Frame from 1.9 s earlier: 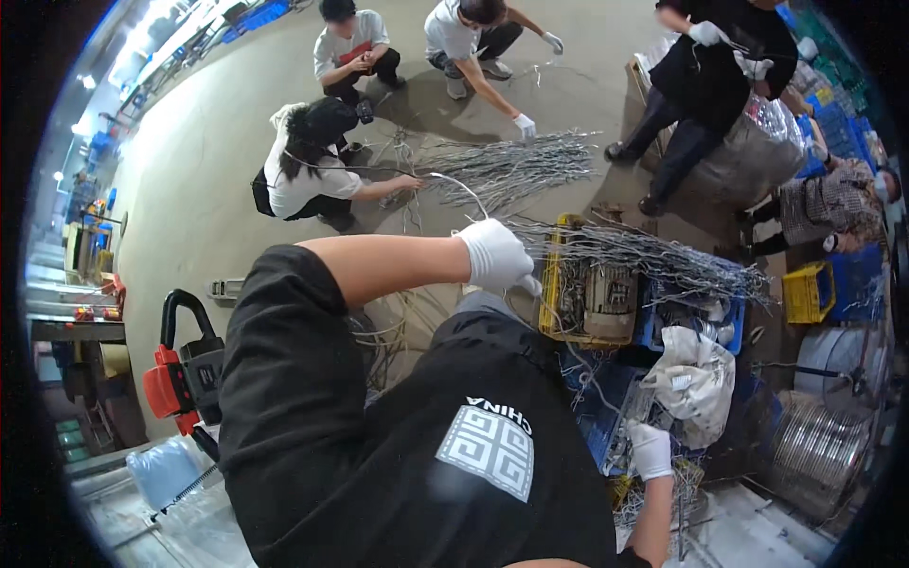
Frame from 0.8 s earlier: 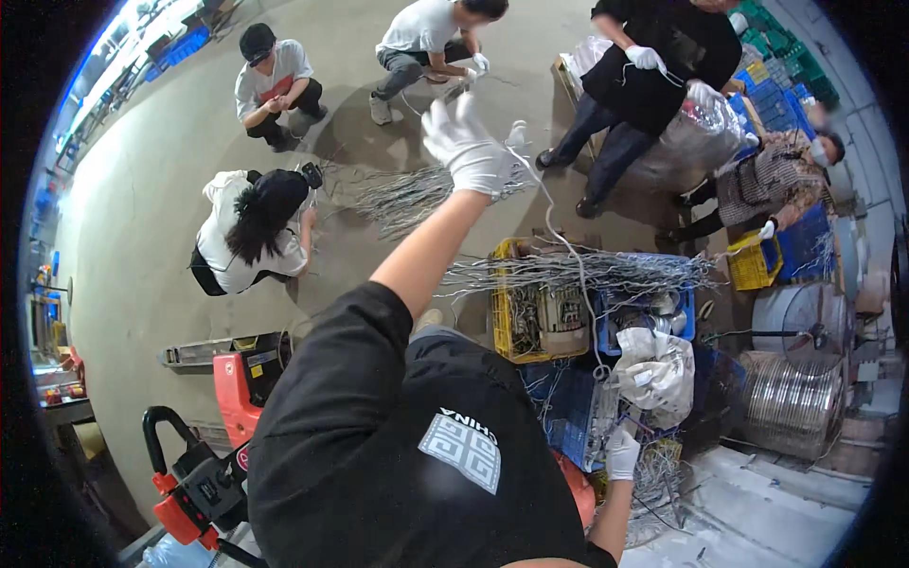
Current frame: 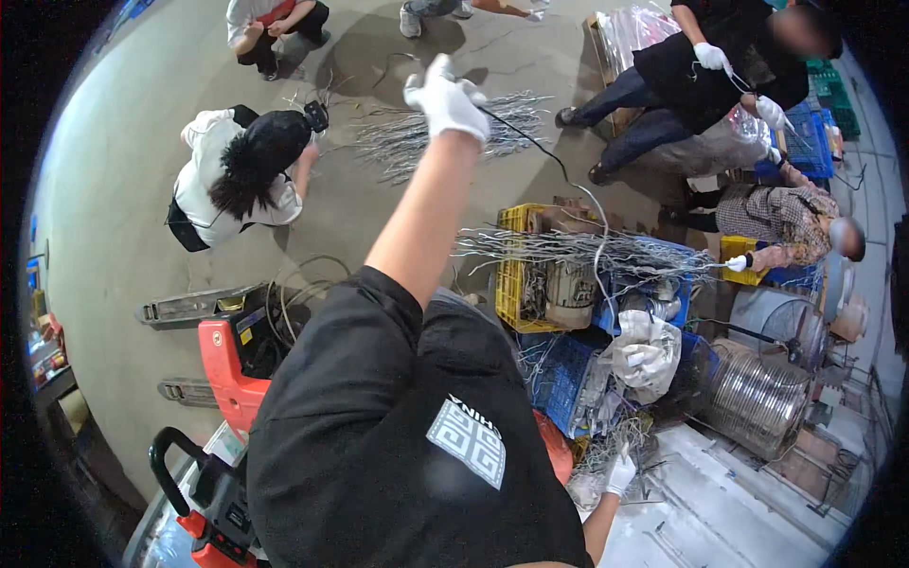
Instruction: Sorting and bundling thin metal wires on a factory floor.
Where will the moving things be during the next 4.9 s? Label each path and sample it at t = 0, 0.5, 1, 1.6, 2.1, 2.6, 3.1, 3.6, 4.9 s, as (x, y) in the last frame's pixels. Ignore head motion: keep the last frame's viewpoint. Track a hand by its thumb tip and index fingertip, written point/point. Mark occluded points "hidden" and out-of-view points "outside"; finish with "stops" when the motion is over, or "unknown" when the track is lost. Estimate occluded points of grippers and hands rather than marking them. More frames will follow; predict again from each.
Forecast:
long wavy silver metal wire: (574, 185) (545, 188) (521, 172) (487, 186) (469, 190) (490, 157) (544, 182) (551, 183) (531, 183)
left hand: (441, 63)/(432, 67) (419, 7)/(432, 19) outside outside outside outside (532, 58)/(543, 100) (536, 59)/(547, 105) (535, 52)/(538, 96)
right hand: (622, 450)/(611, 462) (642, 467)/(632, 471) (636, 482)/(635, 481) (643, 494)/(643, 496) (641, 481)/(636, 484) (624, 428)/(611, 436) (574, 349)/(577, 370) (562, 279)/(554, 296) (543, 252)/(530, 289)

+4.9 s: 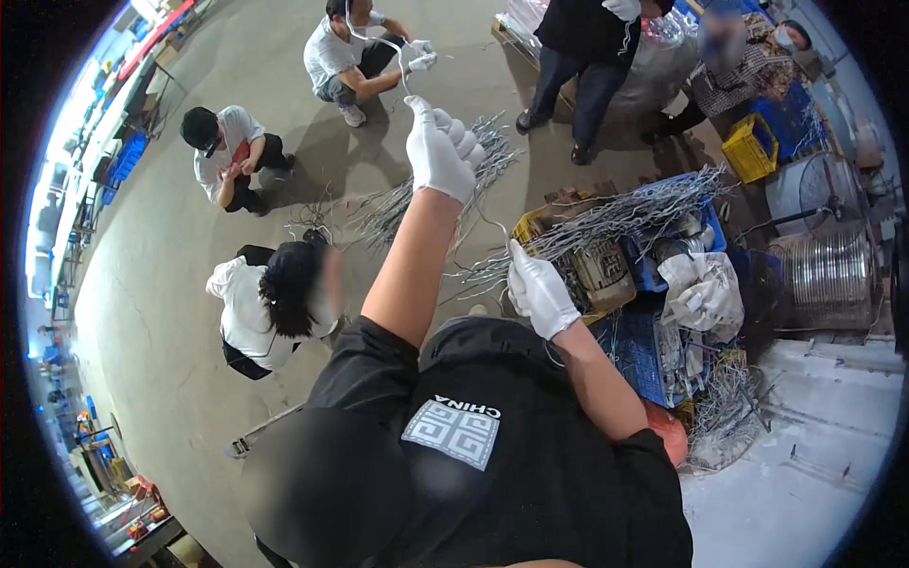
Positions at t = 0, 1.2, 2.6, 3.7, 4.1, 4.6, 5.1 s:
long wavy silver metal wire: (470, 200) (409, 156) (489, 185) (472, 172) (470, 163) (458, 148) (459, 166)
left hand: (414, 100)/(433, 132) (343, 68)/(365, 79) (395, 34)/(410, 50) (406, 11)/(427, 43) outside/(383, 13) outside (298, 13)/(289, 20)
right hand: (517, 249)/(521, 286) (531, 290)/(531, 321) (563, 291)/(554, 312) (555, 296)/(535, 297) (556, 271)/(547, 296) (527, 271)/(527, 305) (601, 327)/(598, 335)

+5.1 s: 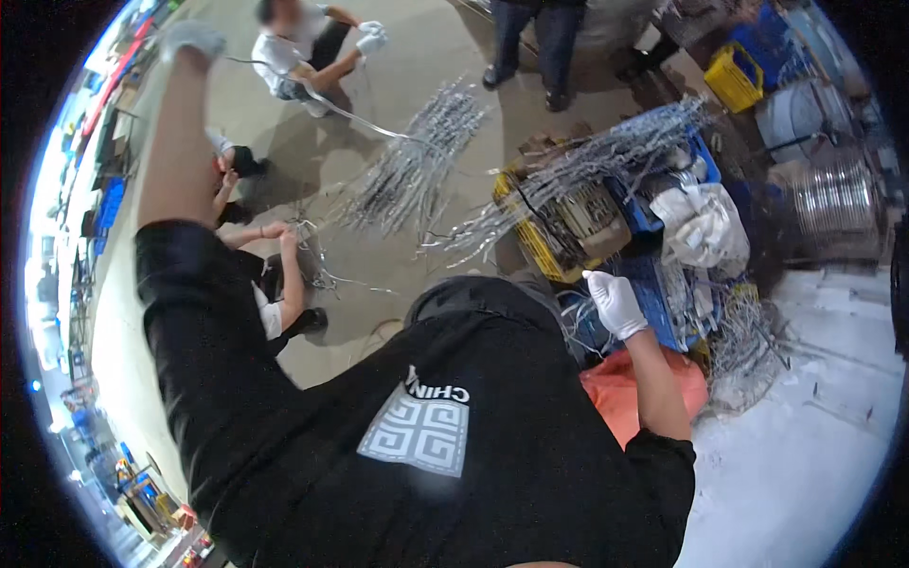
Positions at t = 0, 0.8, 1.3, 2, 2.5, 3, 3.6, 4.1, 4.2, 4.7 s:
long wavy silver metal wire: (395, 135) (477, 73) (411, 133) (319, 105) (332, 133) (367, 84) (421, 132) (620, 220) (627, 225) (630, 222)
left hand: (217, 34)/(211, 43) outside outside unknown
right hand: (585, 274)/(586, 283) (630, 242)/(629, 260) (604, 253)/(619, 268) (615, 273)/(622, 293) (696, 308)/(700, 317) (754, 328)/(760, 336) (706, 222)/(673, 202) (678, 206)/(666, 201) (672, 213)/(658, 214) (674, 195)/(657, 207)

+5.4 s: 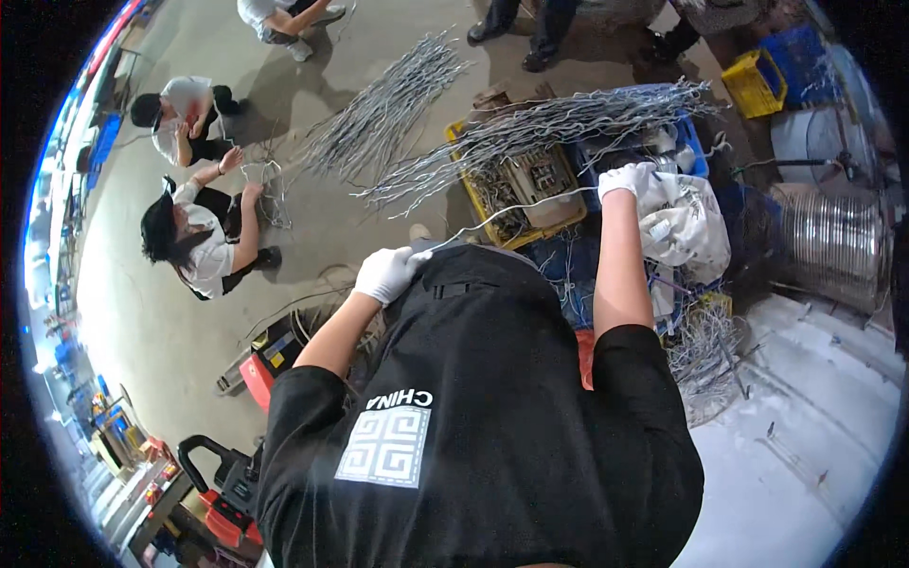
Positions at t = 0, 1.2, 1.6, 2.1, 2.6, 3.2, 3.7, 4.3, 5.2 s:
long wavy silver metal wire: (565, 195) (558, 141) hidden hidden hidden hidden hidden hidden hidden
left hand: (420, 253)/(404, 264) (435, 195)/(416, 212) (469, 160)/(451, 183) (478, 155)/(461, 179) (498, 157)/(480, 175) (490, 164)/(481, 167) (499, 160)/(494, 165) (495, 179)/(497, 173) (505, 172)/(501, 177)
right hand: (643, 163)/(637, 152) (637, 119)/(626, 117) (588, 186)/(573, 186) (564, 321)/(549, 318) (569, 314)/(552, 312) (562, 368)/(553, 372) (587, 305)/(576, 313) (550, 344)/(537, 346) (553, 337)/(541, 343)

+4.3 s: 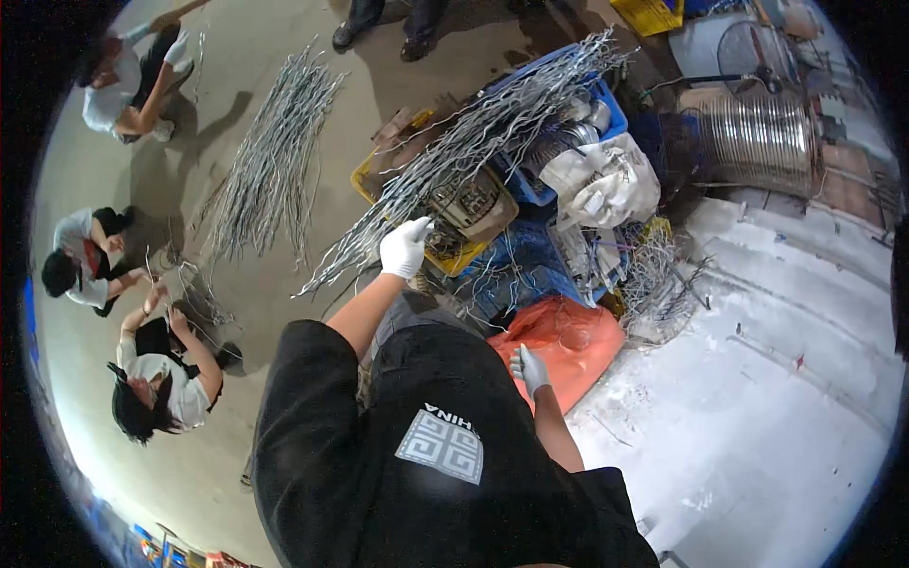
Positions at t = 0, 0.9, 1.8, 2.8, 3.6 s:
left hand: (427, 230)/(426, 222) (431, 211)/(428, 215) (407, 265)/(403, 270) (368, 388)/(369, 393) (322, 357)/(327, 362)
right hand: (527, 348)/(516, 353) (530, 345)/(520, 351) (542, 303)/(533, 312) (480, 256)/(477, 265) (494, 321)/(489, 328)

